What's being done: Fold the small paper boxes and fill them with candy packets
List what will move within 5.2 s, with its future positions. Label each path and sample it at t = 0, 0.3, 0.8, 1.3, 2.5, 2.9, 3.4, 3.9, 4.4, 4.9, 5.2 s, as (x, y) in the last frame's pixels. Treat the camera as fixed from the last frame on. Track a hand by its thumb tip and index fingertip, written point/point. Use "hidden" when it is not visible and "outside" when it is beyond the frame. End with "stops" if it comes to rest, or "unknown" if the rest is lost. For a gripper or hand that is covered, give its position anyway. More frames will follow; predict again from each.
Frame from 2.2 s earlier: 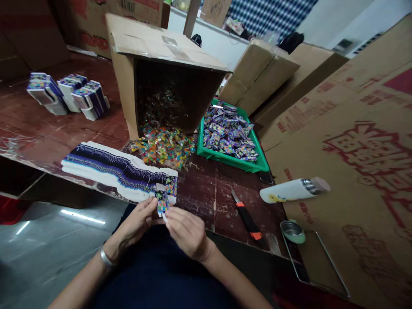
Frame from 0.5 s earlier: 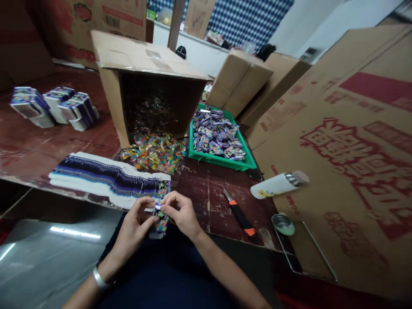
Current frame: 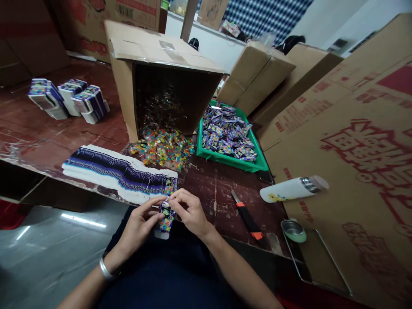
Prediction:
small purple printed paper box: (165, 218) (166, 230) (154, 222) (156, 210) (169, 216) (168, 214) (165, 214) (235, 135) hidden hidden hidden
small purple printed paper box: hidden hidden hidden hidden (170, 186) (170, 186) (170, 186) (170, 186) (171, 190) (161, 210) (165, 225)
left hand: (202, 215)/(203, 201) (204, 227)/(200, 216) (188, 227)/(191, 223) (195, 215)/(194, 207) (209, 215)/(203, 203) (204, 217)/(203, 200) (203, 212)/(201, 200) (204, 218)/(205, 210) (200, 214)/(201, 203) (196, 202)/(205, 207) (204, 225)/(212, 211)
right hand: (207, 204)/(210, 213) (218, 178)/(217, 180) (215, 165)/(213, 159) (226, 171)/(224, 168) (210, 201)/(212, 195) (206, 202)/(210, 203) (199, 242)/(202, 199) (266, 143)/(290, 133) (206, 211)/(205, 183) (205, 241)/(194, 236) (204, 227)/(205, 208)

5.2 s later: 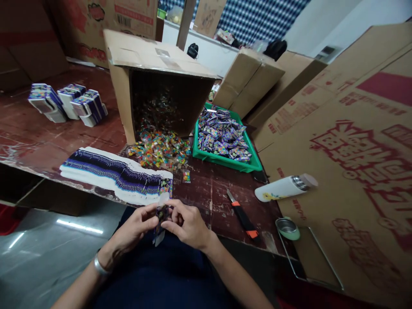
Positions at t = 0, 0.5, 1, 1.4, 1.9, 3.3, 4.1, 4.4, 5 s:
small purple printed paper box: (162, 221) (161, 207) (163, 218) (157, 220) (157, 219) (158, 211) (155, 226) (153, 224) (153, 222)
left hand: (199, 222)/(208, 210) (196, 208)/(192, 199) (199, 215)/(201, 204) (196, 213)/(191, 201) (196, 217)/(195, 200) (199, 215)/(197, 205) (201, 217)/(197, 209) (199, 215)/(192, 205) (197, 215)/(196, 202)
right hand: (200, 225)/(201, 207) (204, 208)/(204, 207) (205, 206)/(204, 208) (200, 207)/(202, 209) (199, 201)/(204, 205) (205, 200)/(200, 200) (200, 205)/(197, 211) (198, 206)/(198, 205) (198, 200)/(200, 207)

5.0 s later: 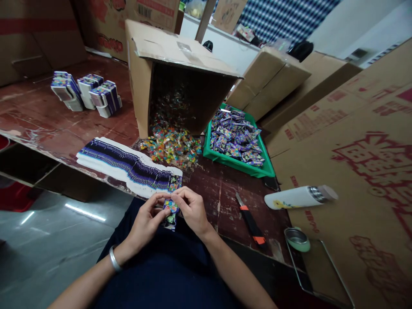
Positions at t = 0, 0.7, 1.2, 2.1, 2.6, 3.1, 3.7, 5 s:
small purple printed paper box: (174, 182) (174, 182) (178, 185) (172, 220) (174, 198) (173, 213) (171, 212) (179, 201)
left hand: (208, 211)/(207, 199) (205, 207)/(205, 199) (204, 205)/(204, 198) (212, 221)/(215, 218) (207, 206)/(197, 186) (209, 213)/(209, 200) (206, 215)/(207, 195) (216, 211)/(213, 205)
right hand: (211, 197)/(211, 204) (263, 151)/(272, 139) (211, 204)/(209, 191) (210, 223)/(216, 217) (214, 198)/(215, 197) (214, 200)/(215, 202) (211, 198)/(215, 200) (220, 178)/(223, 179)

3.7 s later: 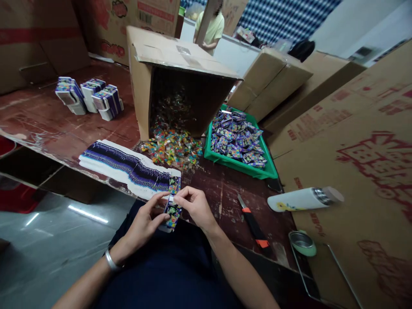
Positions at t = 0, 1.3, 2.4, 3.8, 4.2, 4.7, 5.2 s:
small purple printed paper box: (171, 214) (179, 202) (172, 204) hidden hidden hidden hidden
small purple printed paper box: (174, 184) (174, 184) (174, 184) (174, 184) (179, 182) (177, 182) (166, 202)
left hand: (206, 217)/(208, 196) (217, 213)/(214, 207) (209, 210)/(204, 192) (200, 208)/(208, 202) (201, 204)/(203, 202) (202, 202)/(200, 207) (202, 200)/(210, 196)
right hand: (211, 199)/(216, 202) (221, 179)/(224, 181) (210, 197)/(214, 196) (209, 205)/(212, 183) (217, 208)/(211, 206) (214, 201)/(210, 195) (206, 233)/(200, 221)

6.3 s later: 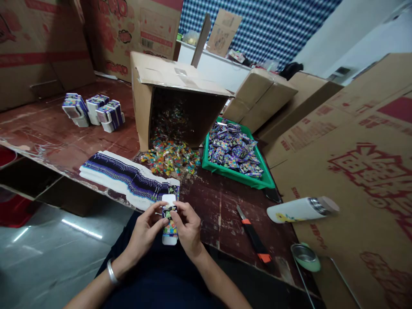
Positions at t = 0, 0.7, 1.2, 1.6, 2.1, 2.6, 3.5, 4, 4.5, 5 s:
small purple printed paper box: (169, 221) (168, 224) (168, 244) (152, 243) (172, 213) (171, 222) (170, 223) hidden hidden hidden
small purple printed paper box: (173, 191) (173, 191) (173, 191) (173, 191) (173, 191) (173, 191) (173, 191) (173, 191) (179, 193) (169, 211)
clear packet of colorful candy: hidden hidden hidden (183, 172) (178, 199) hidden hidden hidden hidden hidden
left hand: (207, 221)/(205, 207) (204, 227)/(204, 207) (205, 237)/(199, 229) (183, 253)/(191, 246) (207, 219)/(210, 214) (209, 222)/(208, 211) (205, 221)/(205, 209) (204, 223)/(203, 214) (203, 224)/(204, 215) (197, 205)/(207, 213)
right hand: (210, 213)/(210, 207) (207, 209)/(212, 213) (217, 202)/(216, 201) (220, 174)/(217, 172) (215, 196)/(217, 197) (210, 215)/(209, 212) (206, 221)/(208, 214) (262, 158)/(283, 147) (209, 218)/(210, 193) (210, 243)/(199, 239)

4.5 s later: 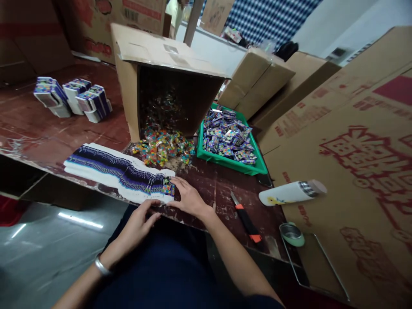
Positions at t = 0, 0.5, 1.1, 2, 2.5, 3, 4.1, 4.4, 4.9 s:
small purple printed paper box: (168, 187) (152, 211) (158, 218) (151, 237) (148, 235) (146, 255) (166, 213) (161, 211) (177, 218)
left hand: (198, 216)/(200, 206) (191, 198)/(202, 205) (198, 210)/(201, 207) (199, 214)/(193, 201) (199, 218)/(199, 200) (189, 237)/(195, 215) (202, 214)/(203, 208) (202, 209)/(197, 191) (204, 216)/(202, 204)
right hand: (205, 208)/(206, 184) (205, 234)/(194, 231) (202, 218)/(210, 203) (204, 208)/(207, 205) (203, 203)/(207, 210) (226, 168)/(229, 160) (210, 196)/(211, 201) (210, 199)/(208, 194) (207, 206)/(207, 210)

